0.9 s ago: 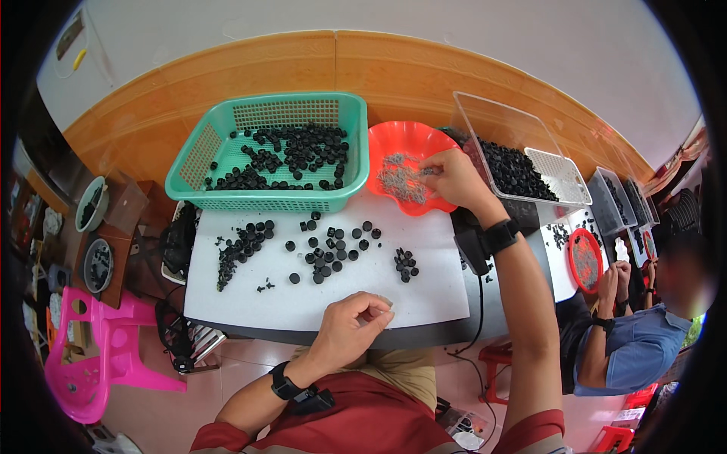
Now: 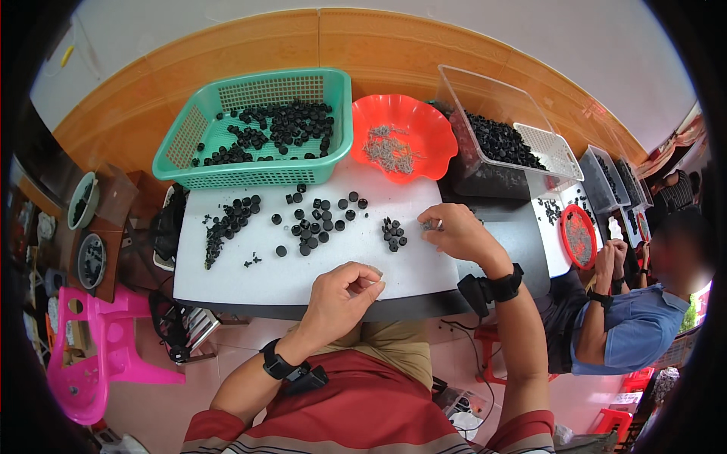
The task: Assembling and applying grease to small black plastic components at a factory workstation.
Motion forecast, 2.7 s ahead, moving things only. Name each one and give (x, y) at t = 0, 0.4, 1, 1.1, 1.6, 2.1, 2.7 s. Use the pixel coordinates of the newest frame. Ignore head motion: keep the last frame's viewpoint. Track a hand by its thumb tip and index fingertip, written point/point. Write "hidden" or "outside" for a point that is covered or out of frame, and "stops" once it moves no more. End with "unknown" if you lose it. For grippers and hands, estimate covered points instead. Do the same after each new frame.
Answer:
small black plastic cap: (394, 247) (394, 247) (394, 247) (394, 247) (394, 247) (389, 253) (388, 285)
right hand: (427, 236)/(425, 222) (425, 240)/(422, 219) (428, 230)/(428, 221) (428, 230)/(428, 221) (406, 254)/(405, 243) (392, 261)/(396, 253) (387, 297)/(387, 282)

